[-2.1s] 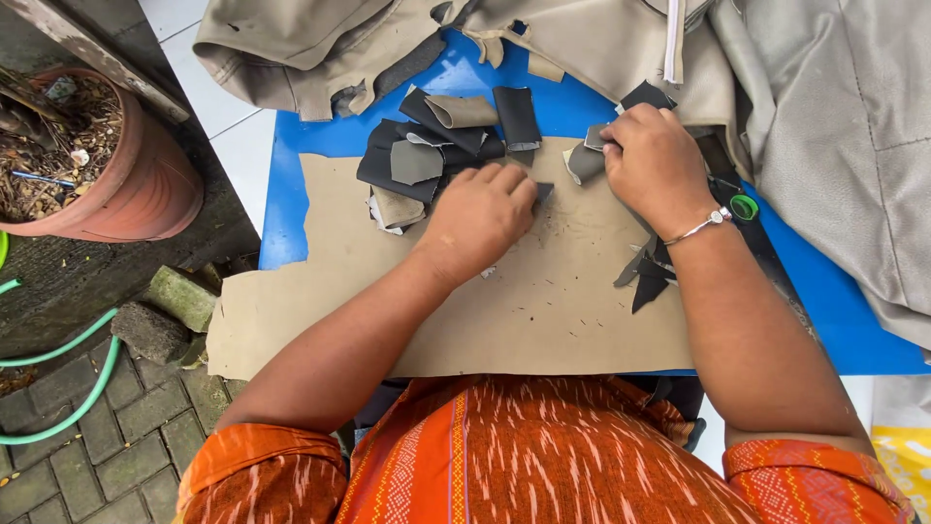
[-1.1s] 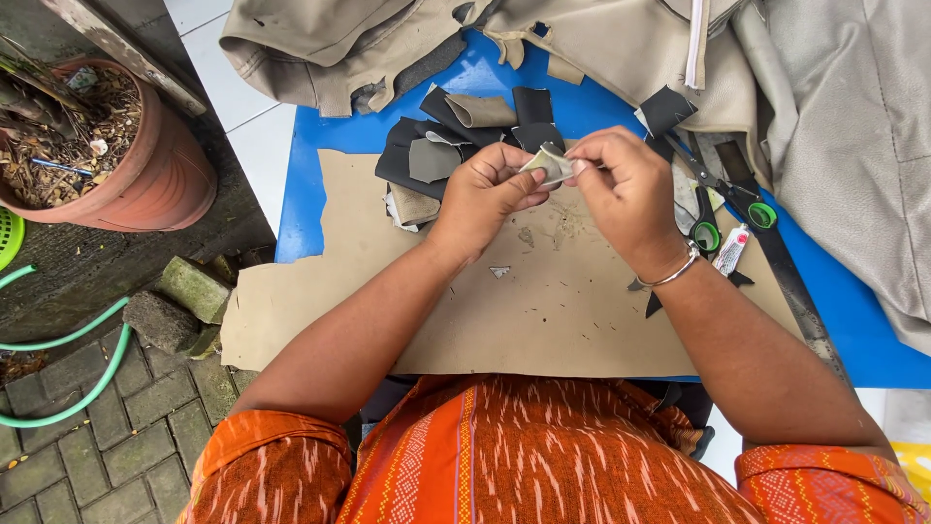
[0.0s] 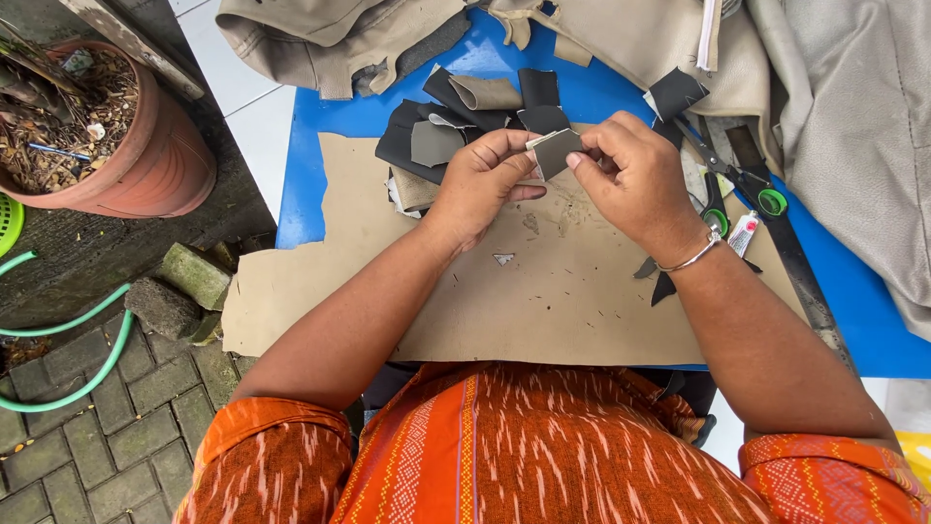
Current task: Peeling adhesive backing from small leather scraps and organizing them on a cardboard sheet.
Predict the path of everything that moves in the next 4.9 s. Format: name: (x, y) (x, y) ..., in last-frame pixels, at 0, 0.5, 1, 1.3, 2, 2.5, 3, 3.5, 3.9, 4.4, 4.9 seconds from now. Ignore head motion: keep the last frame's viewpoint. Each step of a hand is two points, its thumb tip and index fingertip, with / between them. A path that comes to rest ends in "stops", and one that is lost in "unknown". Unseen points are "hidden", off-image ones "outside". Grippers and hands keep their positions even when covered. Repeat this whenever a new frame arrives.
gray leather scrap: (554, 153) (556, 151) (567, 164) (541, 134) hidden hidden (524, 144) stops
gray leather scrap: (619, 134) (619, 134) (619, 134) (619, 134) (572, 166) (530, 207) stops
black leather scrap: (675, 93) (675, 93) (675, 93) (651, 108) (603, 137) (559, 169) (552, 181) (545, 186) (549, 179) (535, 160) (555, 179)
left hand: (537, 154)/(544, 143) (558, 170)/(551, 144) (564, 188)/(558, 150) (540, 157)/(520, 110) (558, 168)/(548, 117) (536, 149)/(543, 155) (534, 151)/(542, 157) (535, 153)/(544, 157) (538, 151)/(545, 156) (507, 128)/(519, 132) (543, 151)/(554, 158)
right hand: (576, 153)/(582, 153) (579, 157)/(583, 158) (581, 141)/(582, 150) (634, 103)/(638, 88) (618, 135)/(620, 113) (577, 147)/(577, 147) (571, 160)/(567, 173) (563, 174)/(560, 182) (561, 160)/(559, 155) (546, 201)/(540, 198) (565, 160)/(561, 146)

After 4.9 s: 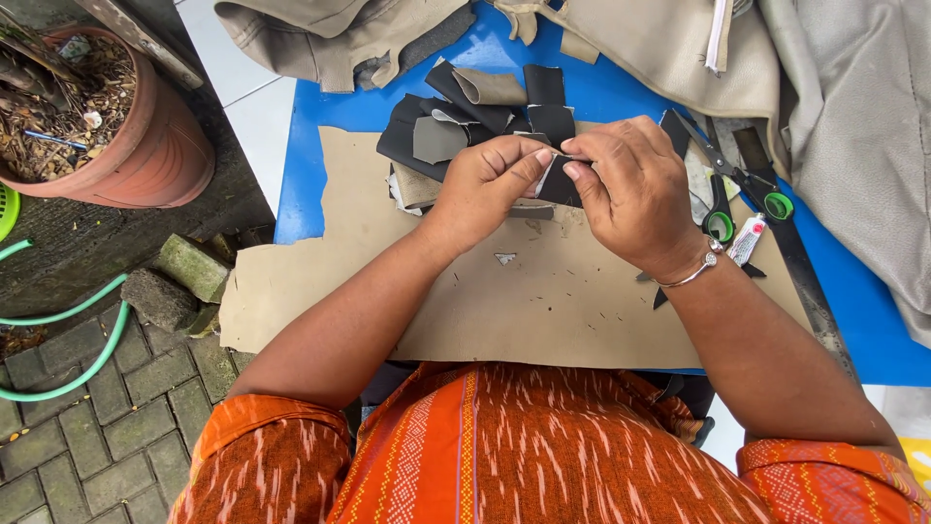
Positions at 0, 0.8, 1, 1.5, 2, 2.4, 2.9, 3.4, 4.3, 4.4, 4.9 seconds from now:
gray leather scrap: (531, 210) (531, 210) (531, 210) (541, 203) (564, 141) (557, 144) (561, 141) (584, 134) (575, 152) (568, 160) (548, 163)
black leather scrap: (560, 179) (565, 173) (527, 111) (504, 73) stops
left hand: (548, 150)/(559, 158) (567, 189)/(560, 147) (521, 129)/(499, 76) (537, 148)/(547, 121) (554, 164)/(549, 138) (550, 154)/(546, 140) (557, 164)/(549, 137) (541, 164)/(536, 136) (546, 159)/(537, 140) (550, 165)/(538, 135) (561, 170)/(552, 155)
right hand: (571, 161)/(567, 146) (575, 148)/(586, 163) (568, 170)/(579, 162) (545, 221)/(534, 189) (566, 162)/(573, 129) (570, 161)/(565, 136) (570, 158)/(566, 136) (630, 128)/(622, 131) (602, 149)/(588, 158) (595, 155)/(579, 164) (581, 156)/(576, 137)

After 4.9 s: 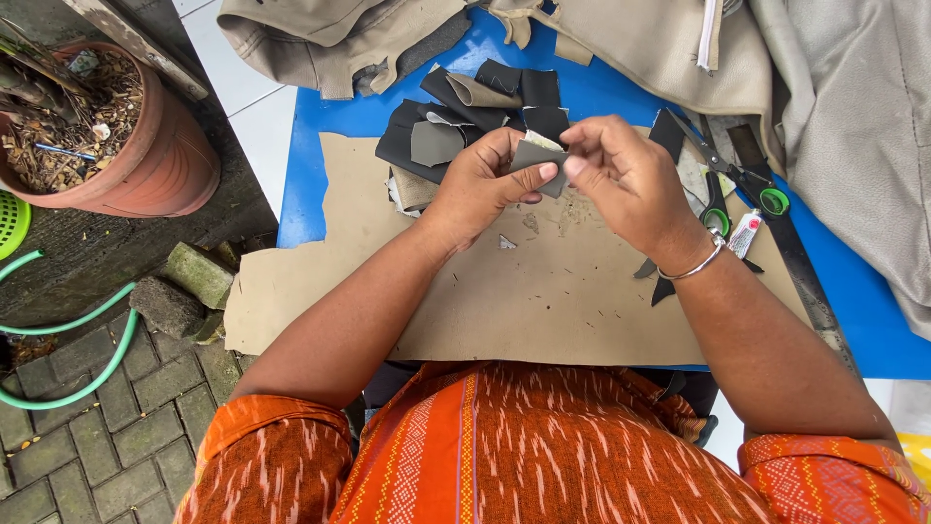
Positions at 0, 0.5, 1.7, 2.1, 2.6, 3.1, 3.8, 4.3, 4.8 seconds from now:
gray leather scrap: (540, 162) (546, 166) (530, 130) (569, 275) stops
narrow black leather scrap: (666, 131) (666, 131) (662, 132) (634, 117) (558, 134) (554, 134) (559, 137) (555, 139) (555, 147)
left hand: (555, 169)/(546, 155) (558, 177)/(551, 143) (534, 146)/(519, 123) (559, 173)/(559, 160) (557, 175)/(547, 150) (549, 168)/(542, 149) (563, 186)/(551, 152) (550, 180)/(540, 145) (549, 179)/(540, 143)
right hand: (574, 155)/(569, 136) (579, 149)/(583, 151) (641, 133)/(658, 114) (649, 124)/(642, 118) (573, 169)/(569, 133) (572, 167)/(566, 139) (571, 159)/(570, 132) (568, 167)/(574, 130) (574, 164)/(569, 139)

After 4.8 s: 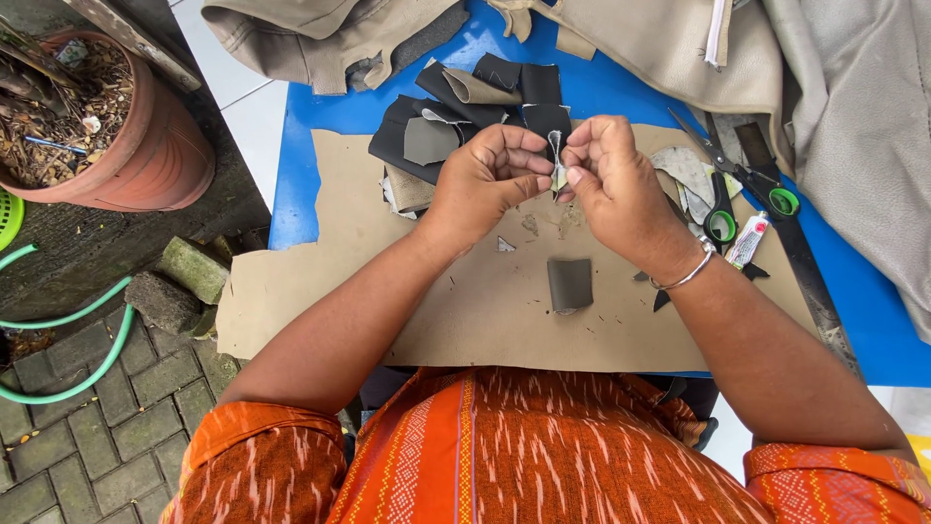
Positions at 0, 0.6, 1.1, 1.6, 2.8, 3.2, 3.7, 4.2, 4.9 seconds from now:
gray leather scrap: hidden (525, 152) (525, 152) (525, 152) (525, 152) (525, 152) (525, 152) (525, 152) (537, 170)
gray leather scrap: (570, 284) (570, 284) (570, 284) (570, 284) (544, 148) (536, 146) (548, 156) (589, 151) (597, 182)
narrow black leather scrap: (557, 163) (594, 181) (586, 181) (585, 225) stops
left hand: (550, 184)/(541, 146) (547, 216)/(556, 202) (537, 215)/(566, 183) (566, 242)/(575, 227) (546, 163)/(513, 135) (541, 149)/(531, 142) (546, 163)/(541, 155) (549, 188)/(555, 186) (521, 187)/(533, 144)
right hand: (576, 168)/(571, 143) (658, 127)/(637, 133) (648, 121)/(609, 115) (612, 125)/(610, 94) (579, 146)/(580, 139) (554, 169)/(558, 155) (565, 164)/(564, 150) (636, 120)/(634, 114) (616, 135)/(606, 117)

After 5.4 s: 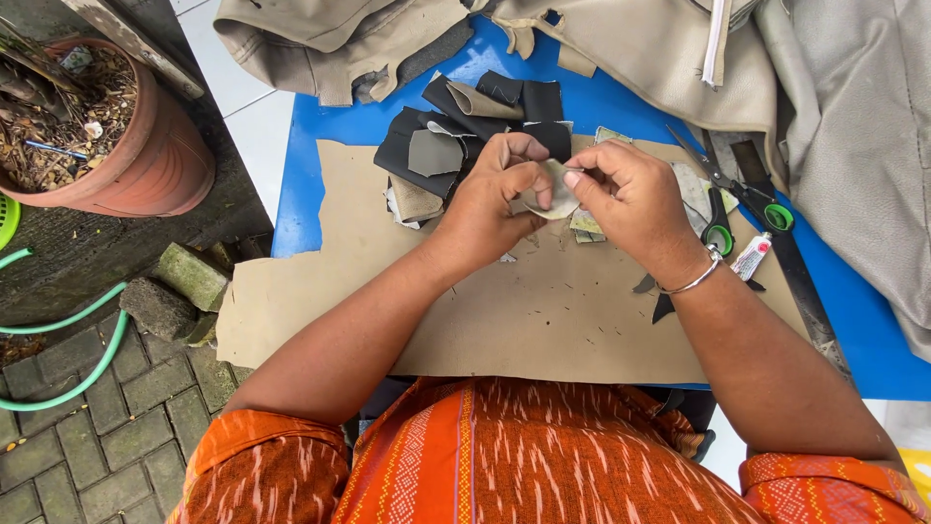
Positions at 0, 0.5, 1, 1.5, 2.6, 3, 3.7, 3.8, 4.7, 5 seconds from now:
gray leather scrap: (553, 191) (610, 180) (593, 191) (599, 201) (599, 201) hidden hidden hidden hidden hidden
black leather scrap: (550, 138) (550, 138) (549, 152) (556, 180) (586, 168) (599, 179) (620, 217) stops
rectangular black leather scrap: (541, 102) (541, 102) (541, 102) (541, 102) (541, 102) (541, 102) (541, 102) (541, 102) (557, 144) (564, 163)
left hand: (551, 216)/(546, 200) (551, 204)/(559, 170) (546, 207)/(549, 171) (554, 186)/(563, 168) (564, 221)/(558, 212) (572, 234)/(569, 214) (543, 194)/(544, 154) (547, 195)/(541, 151) (545, 169)/(547, 127) (550, 183)/(577, 141)
right hand: (576, 173)/(571, 165) (629, 153)/(635, 136) (615, 174)/(615, 160) (586, 161)/(584, 160) (614, 149)/(613, 148) (628, 154)/(627, 143) (608, 174)/(606, 155) (609, 169)/(610, 159) (576, 161)/(601, 120) (567, 173)/(589, 154)

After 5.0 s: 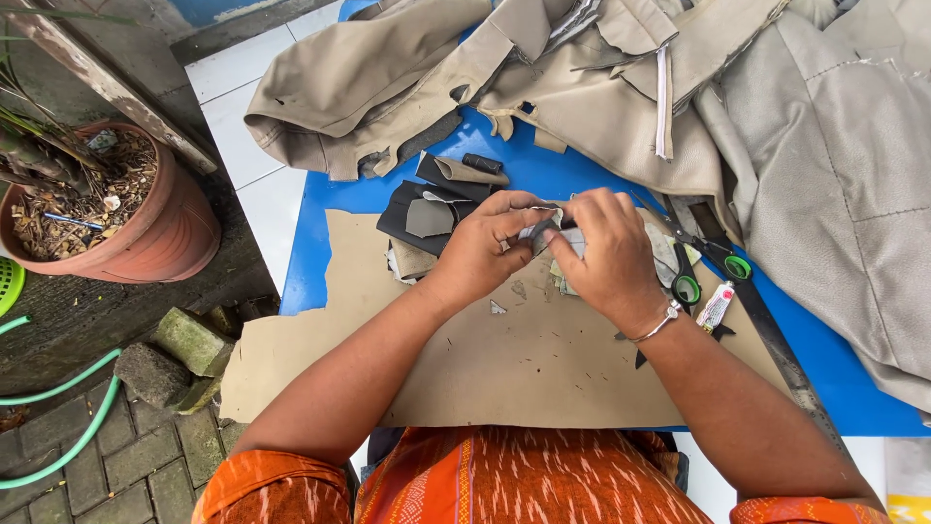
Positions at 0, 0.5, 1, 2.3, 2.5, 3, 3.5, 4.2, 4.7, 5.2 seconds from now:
black leather scrap: (483, 163) (483, 163) (491, 165) (540, 219) (543, 221) (547, 226) (552, 222) (574, 223) (590, 236) (573, 254)
rectangular black leather scrap: (544, 224) (544, 224) (580, 237) (557, 249) stops
folded beige leather scrap: (468, 173) (468, 173) (491, 175) (517, 260) (517, 260) (517, 260) (517, 260) (517, 260) (526, 243) (539, 239)
left hand: (534, 241)/(554, 206) (514, 262)/(551, 209) (485, 184)/(496, 152) (525, 215)/(523, 193) (530, 219)/(523, 198) (547, 245)/(537, 221) (531, 221)/(527, 219) (539, 230)/(528, 199) (523, 273)/(519, 253) (542, 249)/(537, 233)
right hand: (548, 233)/(566, 216) (582, 205)/(581, 202) (602, 206)/(594, 196) (567, 226)/(557, 198) (564, 225)/(558, 198) (562, 226)/(563, 212) (568, 224)/(567, 210) (587, 209)/(585, 204) (597, 222)/(598, 208) (558, 229)/(573, 196)

